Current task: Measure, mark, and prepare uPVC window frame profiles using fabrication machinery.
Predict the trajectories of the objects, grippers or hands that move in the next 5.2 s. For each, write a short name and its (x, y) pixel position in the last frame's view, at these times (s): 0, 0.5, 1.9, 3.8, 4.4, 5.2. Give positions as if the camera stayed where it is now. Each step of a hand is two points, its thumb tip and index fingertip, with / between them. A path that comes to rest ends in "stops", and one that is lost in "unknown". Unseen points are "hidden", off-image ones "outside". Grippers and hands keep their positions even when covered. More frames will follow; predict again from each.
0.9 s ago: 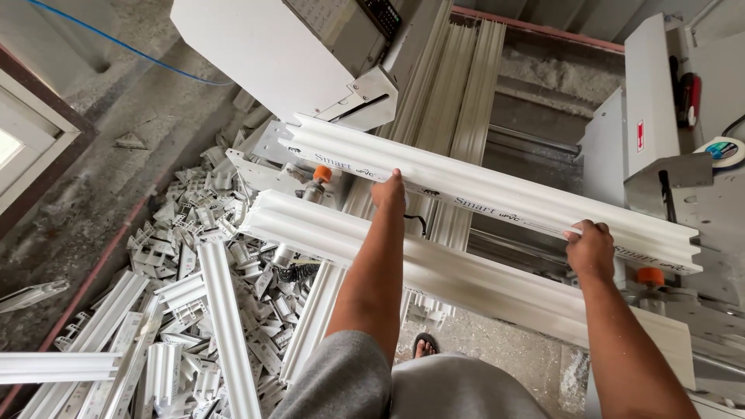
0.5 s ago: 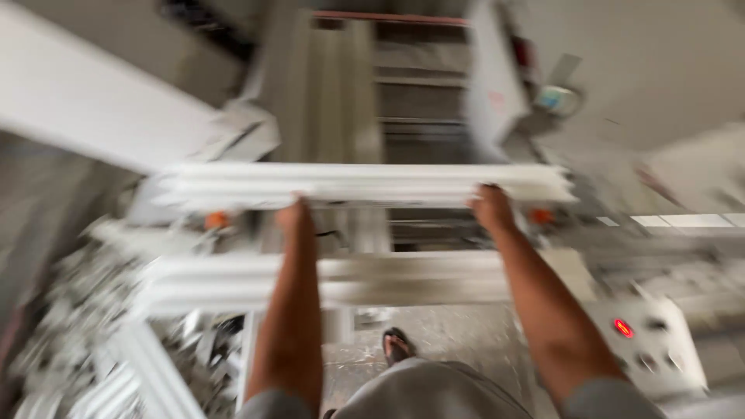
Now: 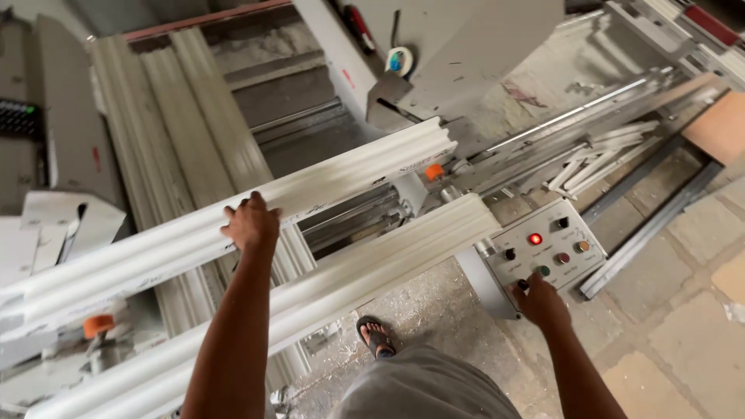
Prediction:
white uPVC profile with printed film: (227, 230) (241, 229) (232, 232) (271, 225) (283, 224) (15, 131)
left hand: (280, 214)/(259, 208) (292, 234)/(269, 221) (280, 238)/(256, 229) (285, 247)/(261, 225) (285, 238)/(277, 233) (23, 241)/outside
right hand: (515, 284)/(531, 289) (531, 280)/(536, 298) (569, 251)/(589, 262) (526, 306)/(536, 301) (468, 245)/(475, 239) (91, 105)/(51, 88)

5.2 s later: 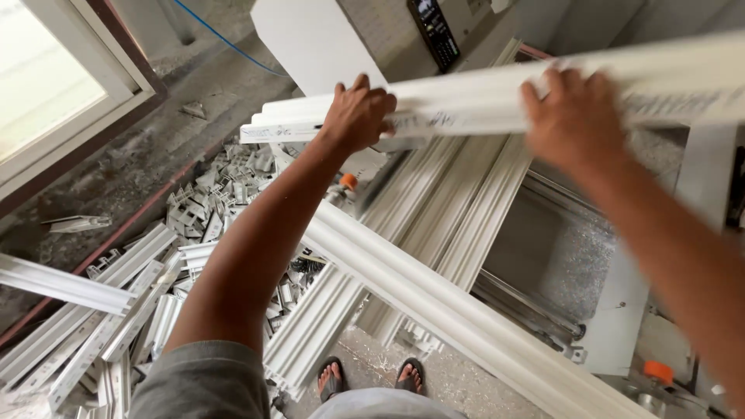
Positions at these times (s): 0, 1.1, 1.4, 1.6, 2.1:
white uPVC profile with printed film: (495, 102) (478, 308) (481, 318) (465, 305) (474, 321)
left hand: (392, 131)/(390, 109) (430, 260)/(432, 232) (426, 262)/(421, 241) (441, 262)/(433, 244) (474, 261)/(489, 281)
right hand: (534, 115)/(532, 84) (593, 367)/(603, 362) (573, 360)/(579, 362) (679, 345)/(689, 314) (482, 321)/(502, 287)

